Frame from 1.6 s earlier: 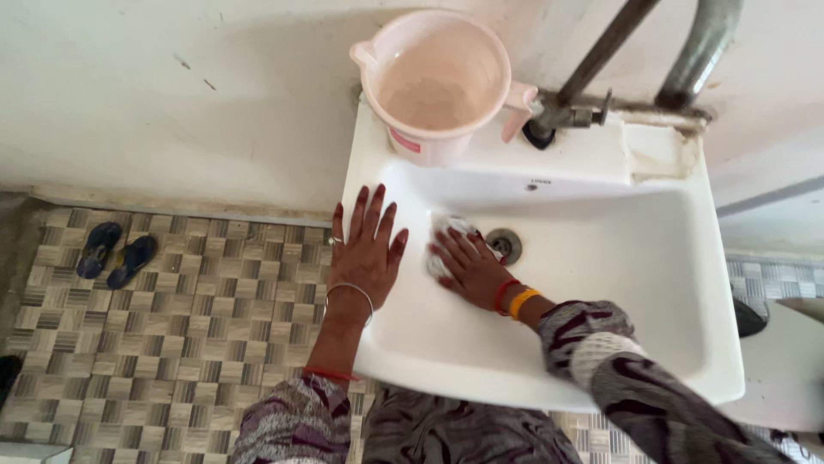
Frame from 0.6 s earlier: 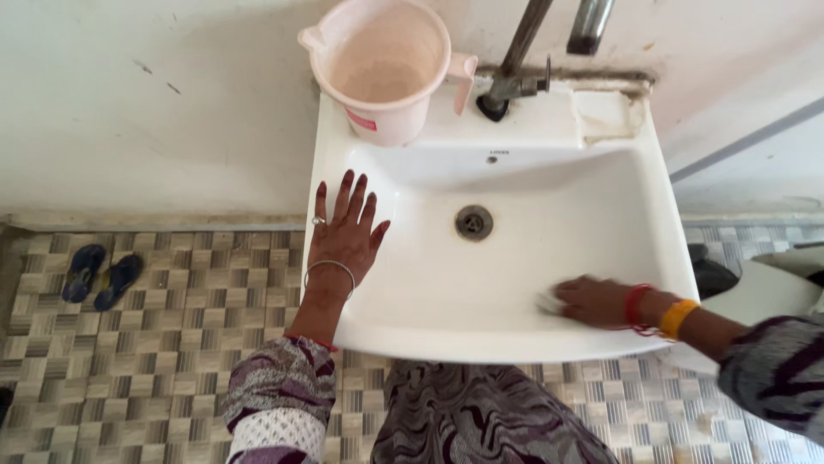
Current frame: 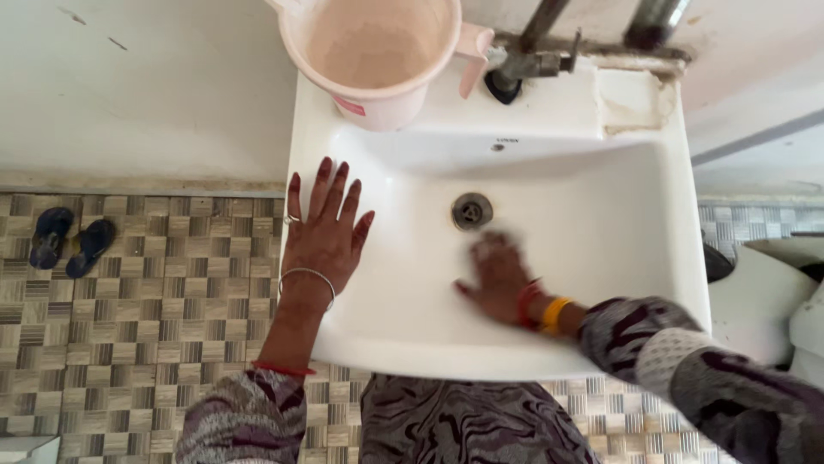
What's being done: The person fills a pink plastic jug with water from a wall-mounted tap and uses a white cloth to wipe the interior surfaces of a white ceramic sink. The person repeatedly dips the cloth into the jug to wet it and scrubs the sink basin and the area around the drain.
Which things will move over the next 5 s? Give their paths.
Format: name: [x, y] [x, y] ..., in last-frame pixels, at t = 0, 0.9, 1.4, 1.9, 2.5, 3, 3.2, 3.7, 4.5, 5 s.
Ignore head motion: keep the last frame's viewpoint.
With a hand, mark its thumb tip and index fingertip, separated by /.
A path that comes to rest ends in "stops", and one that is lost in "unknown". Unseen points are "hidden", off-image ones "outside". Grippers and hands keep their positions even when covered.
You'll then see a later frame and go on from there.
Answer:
white cloth with maroon trim: [493, 249] [420, 221] [381, 195] [533, 244] [380, 194] [371, 346] [494, 344] [501, 302] [428, 340] [605, 338]
left hand: [373, 222]/[356, 185] [360, 211]/[346, 177] [358, 216]/[348, 179] [363, 216]/[348, 178] [354, 218]/[337, 171] [369, 222]/[353, 173] [370, 220]/[357, 171] [361, 213]/[349, 173] [363, 211]/[356, 183] [366, 216]/[359, 186]
right hand: [458, 287]/[475, 248] [436, 239]/[429, 199] [387, 234]/[373, 202] [530, 278]/[519, 234] [363, 231]/[375, 193] [408, 393]/[366, 338] [533, 391]/[486, 345] [516, 282]/[481, 268] [442, 387]/[415, 317] [624, 381]/[583, 321]

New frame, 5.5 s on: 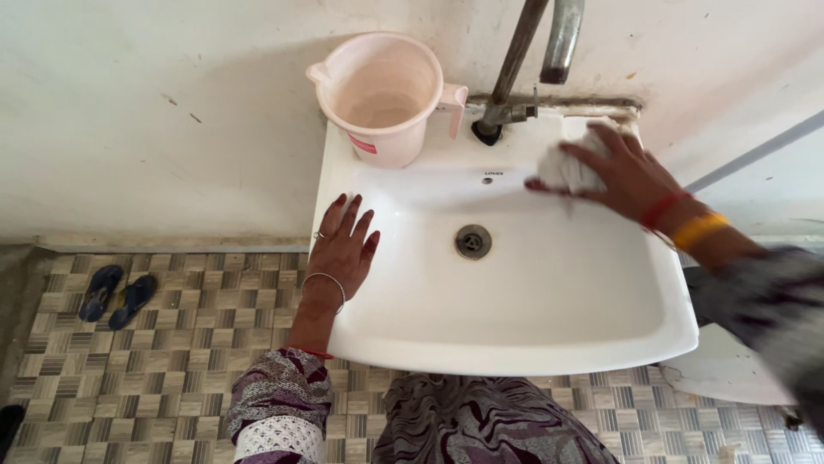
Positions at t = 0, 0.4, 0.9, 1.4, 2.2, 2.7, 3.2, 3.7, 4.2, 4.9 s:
white cloth with maroon trim: [569, 168] [605, 237] [473, 325] [470, 255] [340, 39] [355, 33] [376, 25] [387, 48] [385, 50] [382, 53]
left hand: [375, 237]/[369, 213] [379, 239]/[370, 214] [378, 234]/[367, 209] [377, 238]/[363, 210] [378, 116]/[350, 98] [358, 125]/[343, 88] [406, 111]/[370, 44] [379, 59]/[361, 6] [353, 109]/[356, 62] [395, 123]/[358, 50]
right hand: [575, 191]/[566, 145] [633, 249]/[615, 213] [482, 333]/[461, 321] [492, 229]/[451, 231] [375, 52]/[366, 25] [373, 142]/[371, 140] outside [398, 88]/outside [387, 136]/[378, 130] outside

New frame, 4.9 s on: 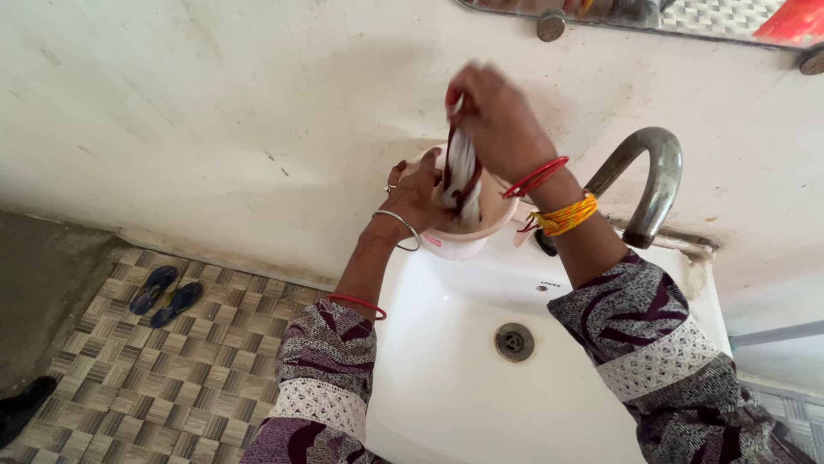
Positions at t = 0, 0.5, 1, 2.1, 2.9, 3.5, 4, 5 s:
white cloth with maroon trim: [461, 168] [445, 211] [447, 204] [467, 152] [471, 103] [456, 155] [457, 159] [460, 165]
left hand: [456, 216]/[439, 149] [433, 207]/[435, 170] [456, 222]/[432, 142] [436, 154]/[444, 129] [433, 158]/[459, 150] [430, 143]/[456, 136] [436, 143]/[457, 143] [486, 188]/[486, 160]
right hand: [455, 116]/[455, 101] [458, 216]/[455, 207] [460, 213]/[463, 198] [484, 163]/[470, 123] [516, 90]/[523, 46] [443, 170]/[438, 151] [436, 154]/[446, 157] [459, 116]/[451, 118]

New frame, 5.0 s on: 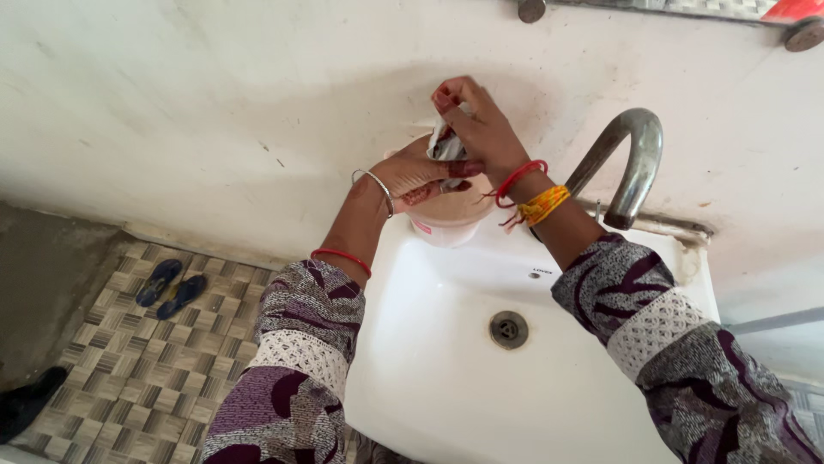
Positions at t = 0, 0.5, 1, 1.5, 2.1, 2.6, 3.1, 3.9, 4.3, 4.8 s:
white cloth with maroon trim: [447, 148] [442, 161] hidden hidden hidden hidden [462, 186] [470, 299] [502, 314] [692, 262]
left hand: [472, 169]/[474, 143] [456, 176]/[462, 177] [479, 189]/[471, 192] [464, 179]/[452, 155] [448, 145]/[441, 143] [444, 138]/[441, 138] [462, 214]/[436, 153] [455, 281]/[459, 269] [488, 264]/[504, 282] [555, 285]/[533, 239]
right hand: [444, 99]/[438, 103] [477, 167]/[427, 153] [460, 144]/[443, 122] [461, 162]/[464, 138] [457, 140]/[458, 135] [455, 140]/[461, 134] [461, 202]/[478, 144] [489, 314]/[507, 282] [500, 352]/[517, 300] [668, 274]/[692, 246]

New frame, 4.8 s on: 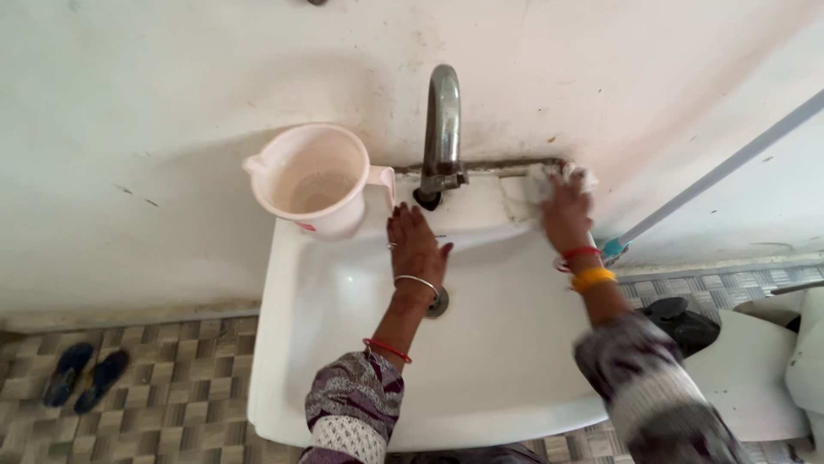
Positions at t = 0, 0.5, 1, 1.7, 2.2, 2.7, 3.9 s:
white cloth with maroon trim: [556, 183] [487, 185] [519, 226] [492, 212] [598, 222] [551, 167] [481, 243]
left hand: [448, 244]/[414, 208] [424, 239]/[416, 199] [423, 236]/[410, 201] [414, 238]/[411, 204] [429, 237]/[418, 205] [428, 238]/[415, 206] [413, 231]/[410, 201]
right hand: [542, 200]/[552, 170] [458, 218]/[450, 194] [542, 215]/[531, 193] [486, 227]/[465, 193] [584, 246]/[595, 221] [510, 202]/[526, 179] [487, 247]/[475, 221]

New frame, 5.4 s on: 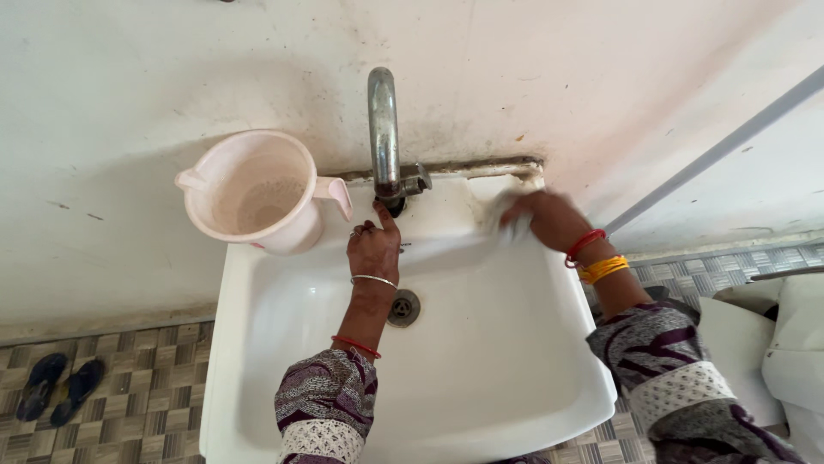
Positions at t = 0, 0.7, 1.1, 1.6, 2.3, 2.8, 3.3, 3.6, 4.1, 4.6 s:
white cloth with maroon trim: [512, 213] [537, 170] [566, 267] [531, 190] [423, 218] [541, 227] [551, 312] [563, 348] [491, 385] [300, 430]
left hand: [380, 249]/[373, 202] [379, 243]/[377, 208] [379, 238]/[379, 205] [376, 237]/[374, 210] [384, 237]/[372, 203] [378, 239]/[372, 210] [378, 281]/[372, 234] [367, 313]/[358, 267] [364, 315]/[341, 278] [291, 330]/[270, 300]
right hand: [531, 223]/[500, 222] [530, 182]/[540, 164] [558, 280]/[565, 250] [523, 203]/[537, 183] [420, 248]/[411, 211] [516, 249]/[556, 215] [529, 314]/[577, 327] [539, 347]/[600, 371] [483, 385]/[498, 404] [293, 402]/[293, 402]

